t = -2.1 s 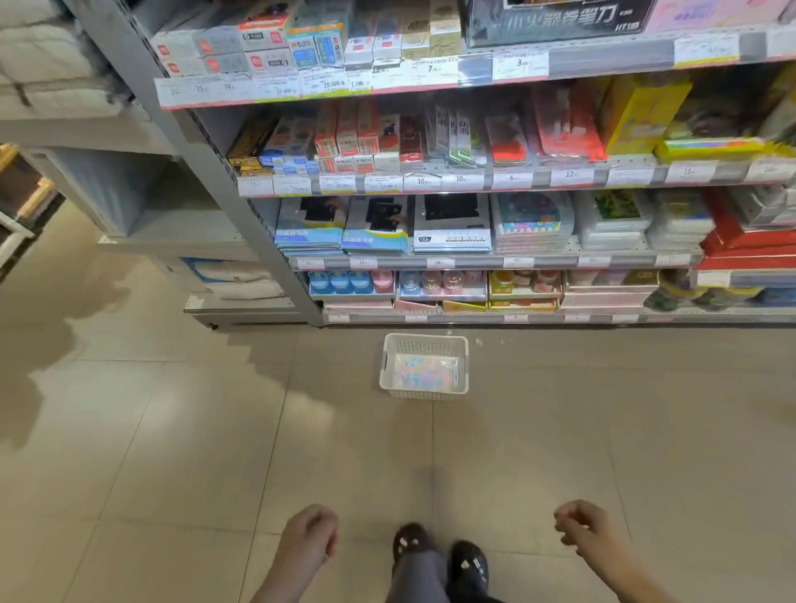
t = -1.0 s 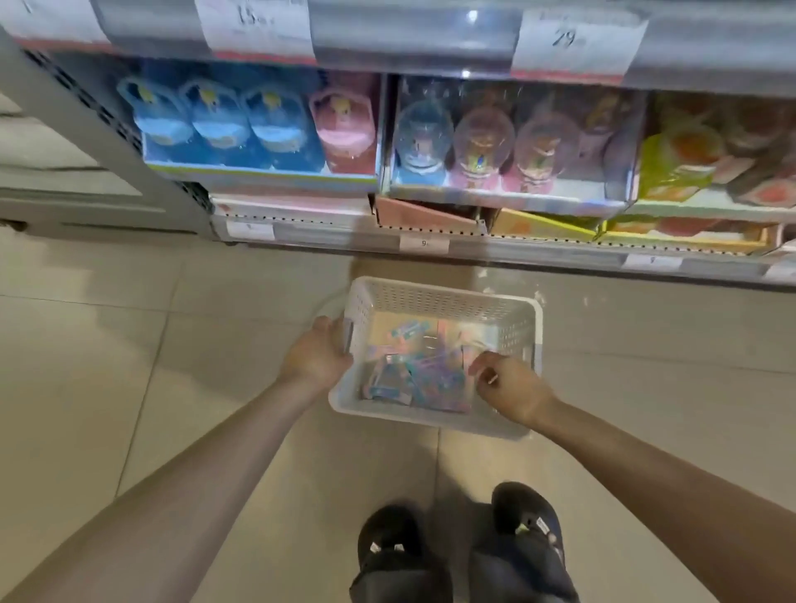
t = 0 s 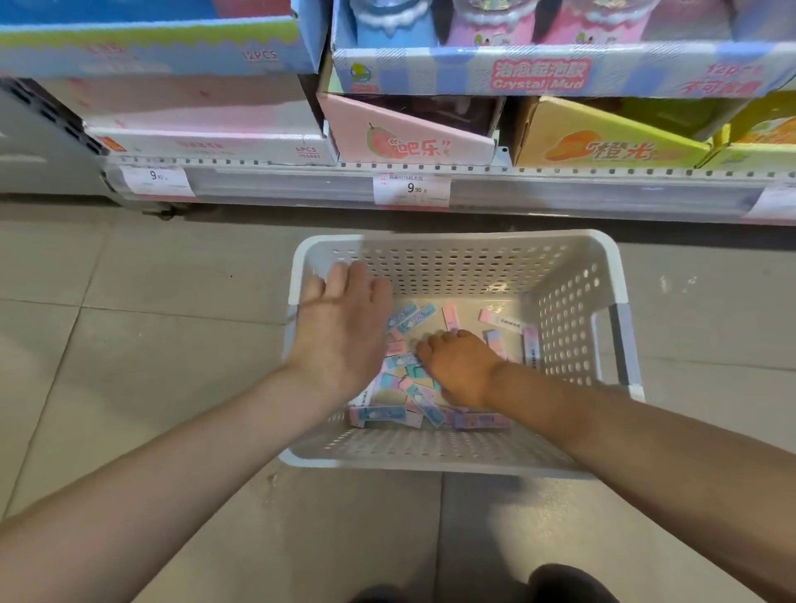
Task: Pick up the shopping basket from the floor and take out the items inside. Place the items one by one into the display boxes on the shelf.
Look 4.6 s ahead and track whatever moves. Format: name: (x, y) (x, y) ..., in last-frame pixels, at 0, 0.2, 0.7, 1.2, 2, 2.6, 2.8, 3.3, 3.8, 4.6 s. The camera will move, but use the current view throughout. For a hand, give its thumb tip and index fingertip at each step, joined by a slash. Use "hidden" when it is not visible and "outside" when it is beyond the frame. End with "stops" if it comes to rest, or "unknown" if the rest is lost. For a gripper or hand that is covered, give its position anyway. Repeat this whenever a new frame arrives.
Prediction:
bunch of teal-capped lead cases: hidden hidden hidden (459, 331) (491, 317) (492, 325) (491, 324) (532, 241) hidden hidden
bunch of pink-capped lead cases: hidden hidden hidden (415, 327) (410, 315) (405, 322) (415, 324) (398, 215) hidden hidden
left hand: (368, 329)/(365, 295) (393, 355)/(396, 325) (393, 366)/(401, 333) (406, 337)/(406, 328) (388, 312)/(393, 293) (399, 340)/(391, 324) (411, 341)/(403, 336) (426, 240)/(418, 278) unknown
right hand: (454, 373)/(426, 341) (448, 369)/(423, 343) (445, 373)/(419, 346) (467, 335)/(469, 322) (484, 322)/(499, 321) (492, 335)/(503, 334) (496, 336)/(499, 340) (497, 240)/(503, 248) unknown

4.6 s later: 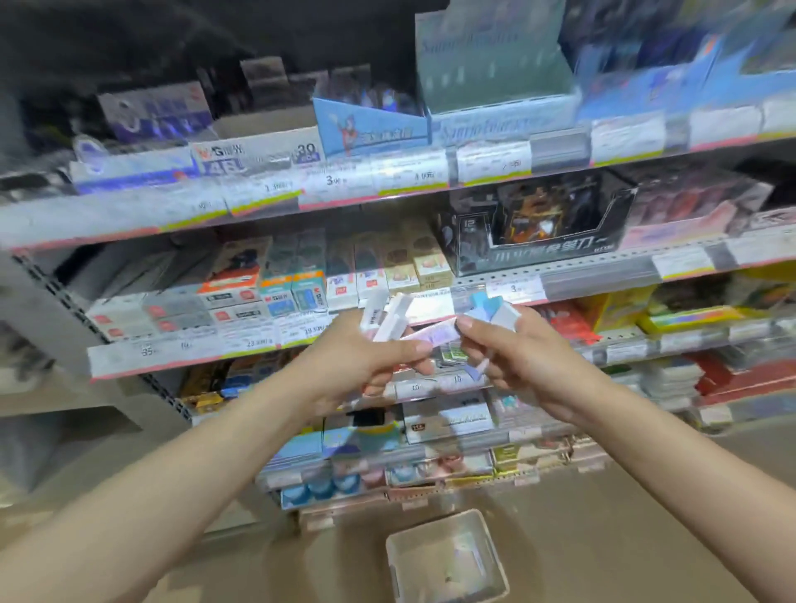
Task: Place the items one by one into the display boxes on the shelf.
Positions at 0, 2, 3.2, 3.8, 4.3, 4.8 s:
bunch of teal-capped lead cases: (493, 318) (460, 16) (435, 49) (423, 75) (450, 55) (505, 32)
bunch of pink-capped lead cases: (386, 318) (429, 138) hidden hidden (423, 103) (420, 17)
pink lead case with teal cap: (435, 333) (446, 64) (436, 86) hidden hidden hidden
left hand: (428, 350)/(422, 352) (410, 115)/(432, 104) unknown
right hand: (454, 319)/(473, 337) (439, 33)/(474, 30) (428, 62)/(445, 59) (424, 71)/(416, 69) (439, 70)/(426, 43) (456, 8)/(470, 23)

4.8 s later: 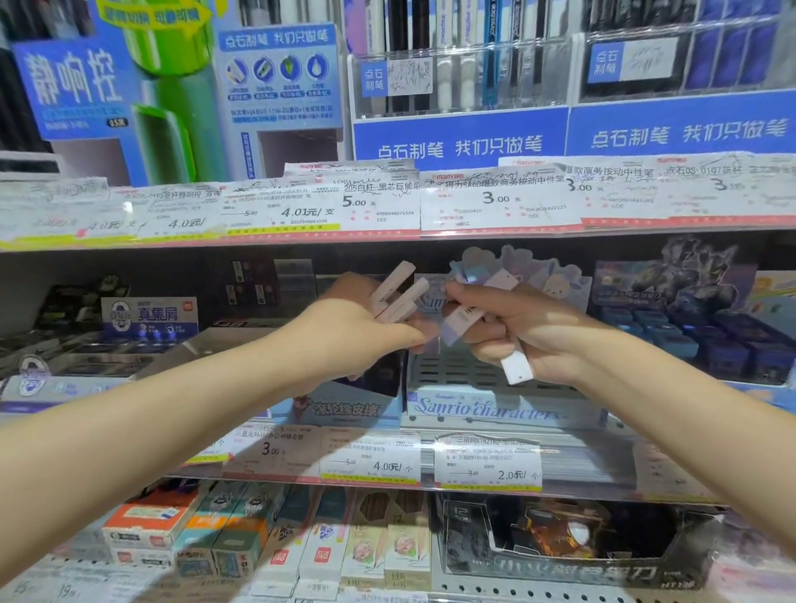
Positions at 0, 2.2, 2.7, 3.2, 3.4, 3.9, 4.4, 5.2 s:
bunch of teal-capped lead cases: (504, 323) (449, 301) (449, 307) (448, 319) (446, 322) (501, 322) (493, 321) (472, 298)
bunch of pink-capped lead cases: (396, 298) hidden (394, 398) (385, 395) (386, 394) (389, 392) (383, 278) (375, 282)
pink lead case with teal cap: (459, 322) (431, 339) (430, 342) (429, 348) (428, 348) (433, 344) (433, 344) hidden
purple lead case with teal cap: hidden hidden hidden hidden hidden hidden (455, 304) (433, 339)
right hand: (443, 291)/(460, 306) (423, 313)/(424, 284) (421, 317)/(422, 293) (428, 324)/(434, 320) (430, 330)/(434, 331) (460, 288)/(458, 299) (439, 283)/(430, 291) (423, 331)/(405, 300)

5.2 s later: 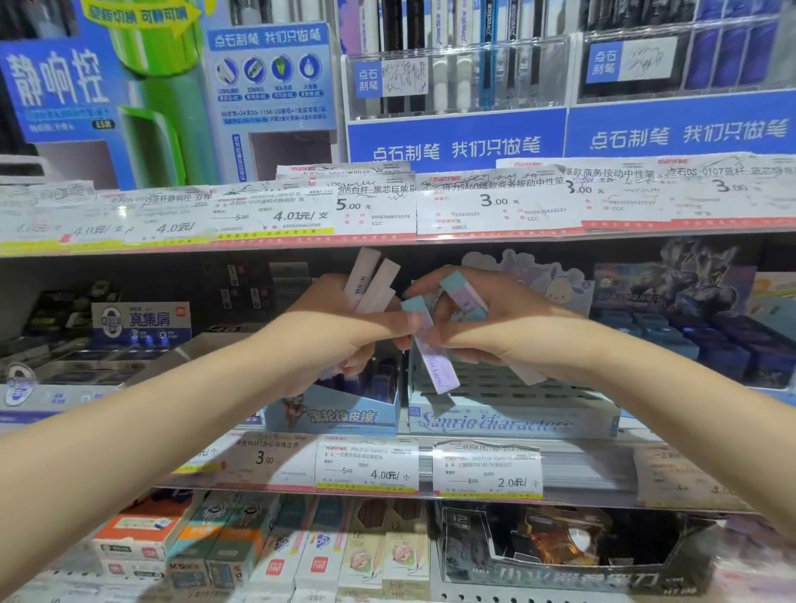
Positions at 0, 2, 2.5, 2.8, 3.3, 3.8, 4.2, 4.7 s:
bunch of teal-capped lead cases: (470, 302) (472, 319) (476, 319) (481, 319) (467, 324) (480, 321) (491, 326) (480, 300)
bunch of pink-capped lead cases: (371, 286) hidden hidden (383, 399) (381, 400) (385, 396) (400, 314) (406, 306)
right hand: (420, 336)/(402, 304) (433, 344)/(421, 324) (441, 341)/(422, 326) (447, 341)/(424, 324) (436, 346)/(412, 330) (441, 335)/(421, 318) (467, 290)/(480, 287) (449, 273)/(426, 278)

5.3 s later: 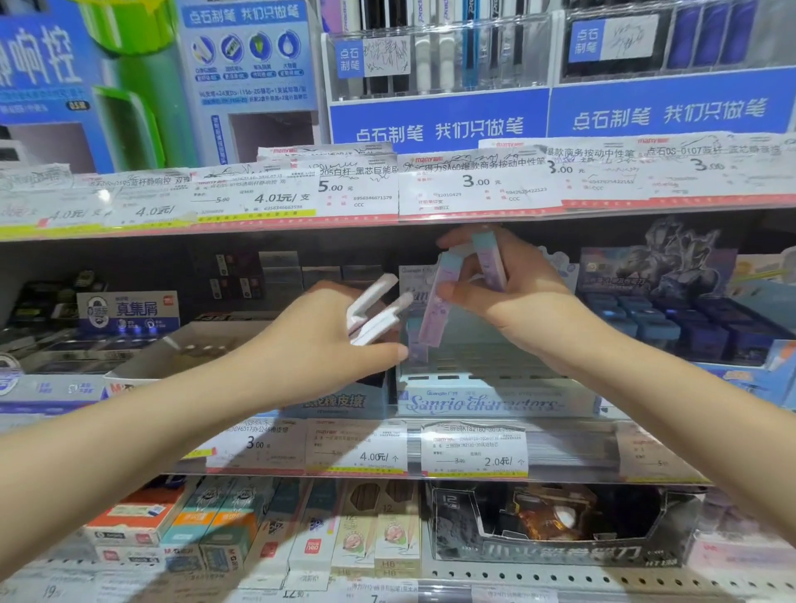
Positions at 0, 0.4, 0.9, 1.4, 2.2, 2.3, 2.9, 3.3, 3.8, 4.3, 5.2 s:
bunch of teal-capped lead cases: (490, 261) (464, 292) (457, 301) (457, 331) hidden hidden hidden hidden hidden hidden hidden
bunch of pink-capped lead cases: (378, 312) (382, 405) (379, 409) (381, 410) (376, 302) (383, 290) (380, 297) (382, 396) (381, 409) (363, 319) (378, 354)
purple lead case with teal cap: (439, 301) (423, 324) (417, 332) (418, 345) (418, 349) (418, 349) hidden hidden hidden hidden hidden
purple lead case with teal cap: hidden hidden hidden hidden (485, 304) (476, 304) (429, 315) (424, 333) (418, 350) stops
left hand: (407, 354)/(355, 369) (371, 400)/(434, 368) (375, 400)/(429, 360) (366, 409)/(413, 377) (405, 326)/(395, 346) (429, 319)/(419, 349) (431, 327)/(390, 351) (361, 404)/(422, 385) (364, 414)/(427, 380) (393, 352)/(366, 366) (419, 326)/(445, 360)
right hand: (431, 282)/(434, 247) (418, 311)/(413, 286) (412, 318)/(403, 293) (433, 336)/(404, 320) (470, 253)/(438, 284) (471, 251)/(431, 282) (429, 317)/(415, 257) (424, 334)/(418, 292) (427, 343)/(407, 324) (458, 335)/(418, 293) (415, 320)/(420, 286)

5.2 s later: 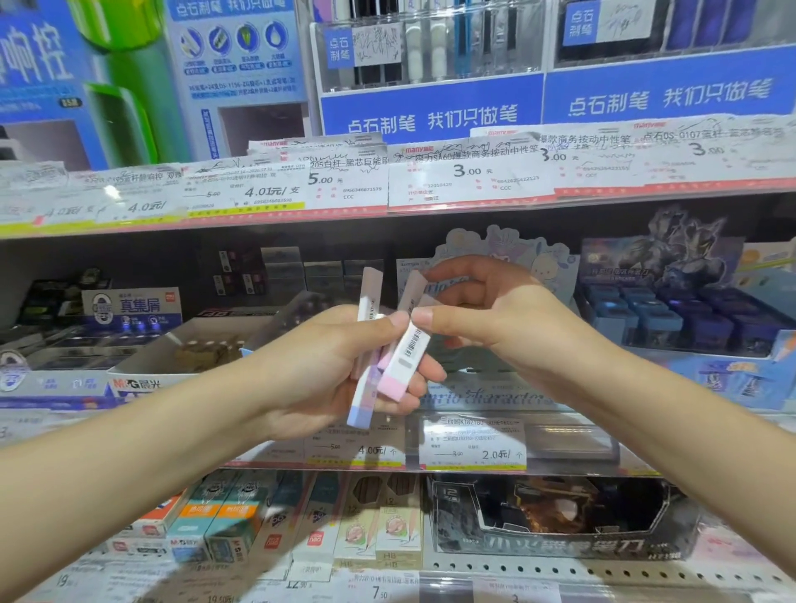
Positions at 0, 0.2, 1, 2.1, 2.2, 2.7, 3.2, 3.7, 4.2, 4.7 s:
bunch of pink-capped lead cases: (373, 348) (360, 337) (359, 310) (391, 407) (391, 406) (391, 402) (393, 401) (364, 320) (333, 336) (353, 302)
blue lead case with pink cap: (408, 351) (422, 316) (412, 338) (453, 308) (453, 307) (444, 317) (445, 322) hidden hidden hidden
blue lead case with pink cap: hidden hidden hidden hidden hidden hidden hidden (388, 317) (416, 315) (414, 341)
left hand: (414, 320)/(441, 354) (392, 315)/(420, 355) (409, 326)/(396, 354) (374, 410)/(426, 374) (373, 411)/(425, 374) (371, 406)/(423, 375) (373, 399)/(427, 378) (407, 355)/(413, 358) (388, 292)/(410, 335) (423, 337)/(408, 364)
right hand: (410, 314)/(416, 280) (432, 292)/(434, 279) (412, 361)/(420, 324) (453, 305)/(454, 283) (452, 305)/(451, 282) (451, 310)/(434, 295) (478, 297)/(434, 289) (400, 302)/(393, 294) (425, 325)/(445, 331) (400, 340)/(391, 268)

